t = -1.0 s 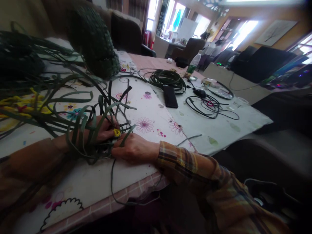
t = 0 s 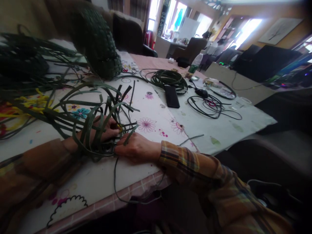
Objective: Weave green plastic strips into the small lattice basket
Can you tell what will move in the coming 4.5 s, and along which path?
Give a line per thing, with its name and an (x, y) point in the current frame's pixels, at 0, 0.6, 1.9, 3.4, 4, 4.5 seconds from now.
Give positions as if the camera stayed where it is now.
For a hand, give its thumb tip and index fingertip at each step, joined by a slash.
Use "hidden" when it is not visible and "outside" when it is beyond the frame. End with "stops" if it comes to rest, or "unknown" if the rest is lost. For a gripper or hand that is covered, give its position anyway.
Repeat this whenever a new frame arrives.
green lattice basket with loose strips: (103, 132) (104, 132) (103, 131) (109, 112) (110, 95) (111, 97)
small yellow twist tie: (120, 130) (122, 126) (121, 126) (113, 129) (106, 118) (105, 116)
right hand: (121, 150)/(121, 157) (120, 150)/(121, 156) (118, 150)/(122, 157) (119, 126)/(133, 133) (120, 94)/(127, 105) (128, 91)/(136, 104)

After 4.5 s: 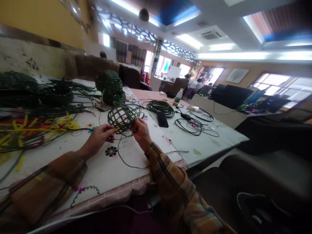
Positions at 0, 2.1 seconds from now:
green lattice basket with loose strips: (122, 118) (109, 144)
small yellow twist tie: (117, 130) (121, 143)
left hand: (118, 130)/(114, 130) (120, 143)/(116, 145)
right hand: (132, 115)/(137, 123) (120, 158)/(118, 163)

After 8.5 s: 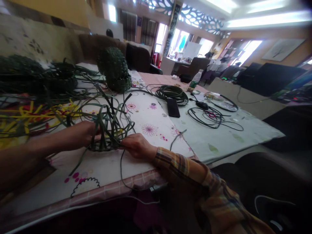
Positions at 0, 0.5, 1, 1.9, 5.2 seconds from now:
green lattice basket with loose strips: (107, 131) (106, 127) (133, 107) (130, 104) (132, 110)
right hand: (119, 146)/(124, 150) (122, 139)/(129, 144) (148, 106)/(151, 115) (146, 102)/(149, 111) (146, 106)/(150, 116)

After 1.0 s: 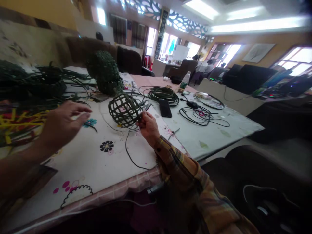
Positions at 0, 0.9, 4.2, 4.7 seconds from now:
green lattice basket with loose strips: (125, 110) (122, 108) (124, 113) (124, 117)
left hand: (90, 112)/(89, 112) (107, 111)/(104, 109) unknown

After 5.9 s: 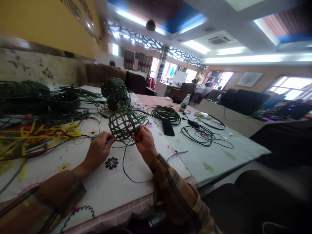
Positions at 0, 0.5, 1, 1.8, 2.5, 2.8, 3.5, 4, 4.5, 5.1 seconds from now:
green lattice basket with loose strips: (124, 124) (126, 125) (125, 123) (116, 123) (121, 124) (121, 123) (121, 124) stops
small yellow twist tie: (116, 138) (116, 138) (118, 137) (115, 137) (110, 136) (109, 136) (111, 139) (115, 143) hidden hidden
left hand: (114, 138)/(112, 140) (118, 137)/(114, 140) (119, 138)/(113, 138) (113, 140)/(111, 142) (108, 137)/(106, 138) (107, 138)/(107, 139) (109, 138)/(108, 140) (114, 144)/(113, 143) stops
right hand: (138, 121)/(141, 130) (139, 121)/(142, 129) (141, 124)/(144, 129) (135, 128)/(138, 132) (136, 125)/(140, 132) (136, 126)/(140, 132) (135, 127)/(140, 132) (137, 126)/(141, 130) stops

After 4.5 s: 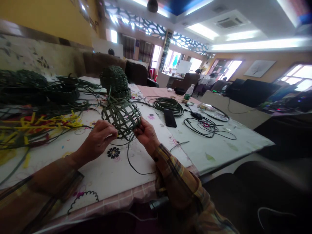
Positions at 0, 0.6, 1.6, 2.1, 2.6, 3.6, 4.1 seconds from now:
green lattice basket with loose strips: (122, 118) (122, 117) (103, 144) (105, 148) (108, 146) (108, 147) (107, 144)
right hand: (138, 117)/(142, 121) (138, 116)/(141, 122) (121, 163)/(122, 168) (122, 163)/(116, 168) (121, 162)/(118, 167) (120, 161)/(122, 167) (119, 160)/(120, 163)

